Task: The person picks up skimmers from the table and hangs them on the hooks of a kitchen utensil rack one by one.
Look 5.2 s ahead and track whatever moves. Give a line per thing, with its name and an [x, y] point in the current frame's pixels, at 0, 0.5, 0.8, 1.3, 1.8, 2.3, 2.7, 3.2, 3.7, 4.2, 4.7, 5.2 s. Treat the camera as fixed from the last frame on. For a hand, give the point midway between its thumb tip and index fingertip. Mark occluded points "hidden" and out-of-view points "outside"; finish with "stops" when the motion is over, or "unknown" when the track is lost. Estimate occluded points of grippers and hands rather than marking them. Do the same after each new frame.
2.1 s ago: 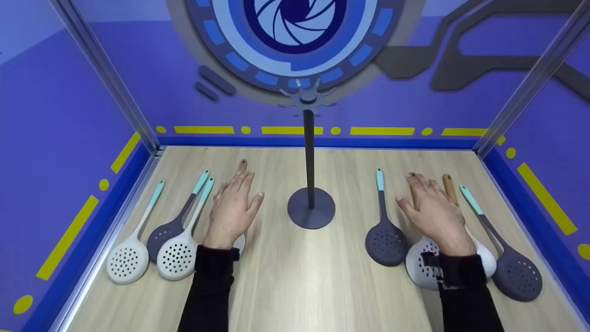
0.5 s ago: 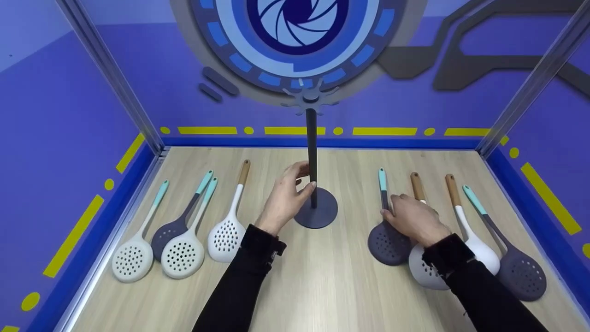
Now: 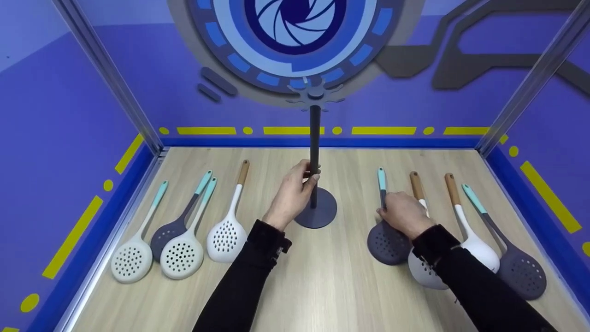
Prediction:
dark gray skimmer with teal handle: [385, 224] [385, 224] [385, 222] [388, 211] [389, 197] [388, 184] [390, 172] [388, 165] [384, 161] [383, 155] [380, 147] [373, 140]
right hand: [387, 214] [387, 217] [387, 216] [389, 199] [389, 186] [388, 179] [389, 170] [390, 166] [387, 165] [387, 159] [381, 149] [375, 140]

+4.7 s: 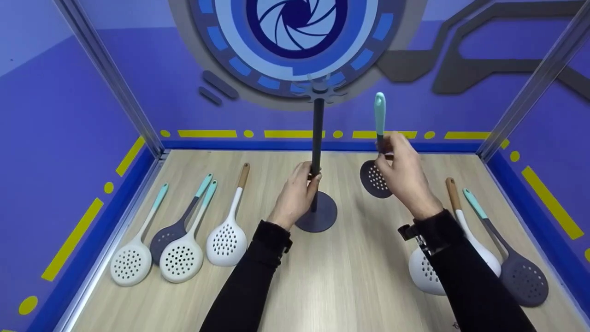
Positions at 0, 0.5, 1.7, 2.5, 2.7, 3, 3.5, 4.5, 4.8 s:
dark gray skimmer with teal handle: [380, 151] [373, 145] [356, 131] [355, 127] [355, 126] [354, 123] [349, 126] [345, 134] [344, 136]
right hand: [382, 153] [375, 144] [357, 131] [356, 127] [355, 126] [356, 125] [352, 131] [346, 135] [343, 137]

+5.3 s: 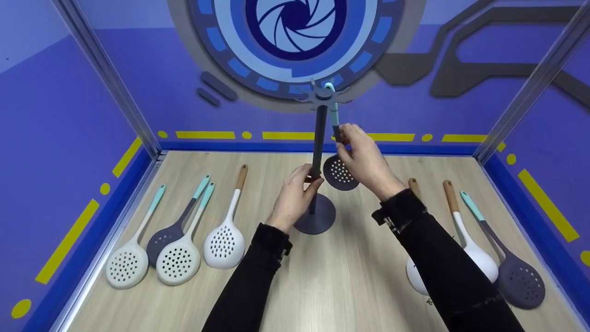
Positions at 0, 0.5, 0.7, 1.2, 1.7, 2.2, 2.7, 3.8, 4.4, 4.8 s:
dark gray skimmer with teal handle: [338, 141] [334, 145] [332, 145] [331, 146] stops
right hand: [338, 144] [334, 147] [331, 149] [331, 150] [337, 154] [351, 165] [363, 172] [397, 189] [411, 196] [419, 201]

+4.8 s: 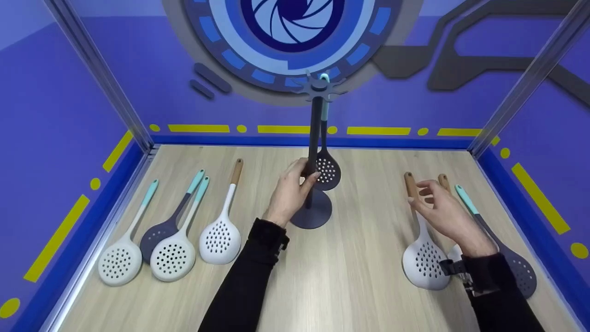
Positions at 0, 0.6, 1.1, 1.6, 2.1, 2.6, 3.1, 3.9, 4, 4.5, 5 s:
white skimmer with wooden handle: [423, 231] [423, 231] [423, 231] [423, 231] [423, 231] [422, 231] [422, 231] [421, 226] [422, 225] [422, 220] [421, 210]
right hand: [416, 195] [421, 204] [419, 211] [416, 218] [414, 222] [415, 227] [415, 227] [416, 223] [416, 223] [417, 218] [418, 212]

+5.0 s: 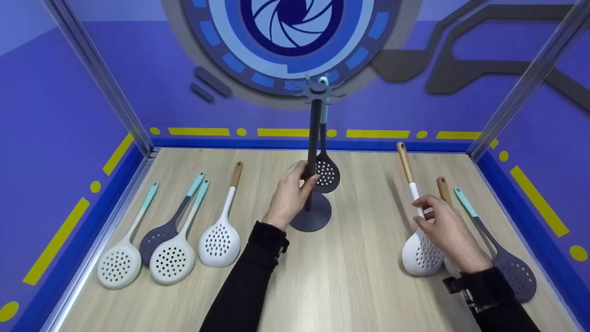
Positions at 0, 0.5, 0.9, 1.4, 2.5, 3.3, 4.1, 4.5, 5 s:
white skimmer with wooden handle: [420, 213] [418, 207] [414, 200] [413, 195] [404, 184] [401, 178] [398, 171] [398, 169] [398, 165]
right hand: [417, 214] [416, 209] [413, 204] [412, 197] [404, 184] [401, 177] [400, 172] [400, 169] [399, 166]

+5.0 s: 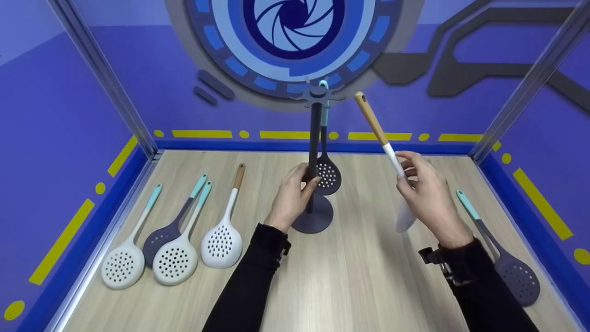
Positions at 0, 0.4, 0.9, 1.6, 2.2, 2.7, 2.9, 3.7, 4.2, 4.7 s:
white skimmer with wooden handle: [399, 167] [397, 163] [396, 159] [394, 155] [392, 153] [390, 153] [389, 154] [384, 158] [380, 159] [376, 158]
right hand: [400, 168] [399, 166] [399, 162] [397, 158] [396, 156] [394, 156] [394, 156] [386, 157] [381, 158] [379, 159]

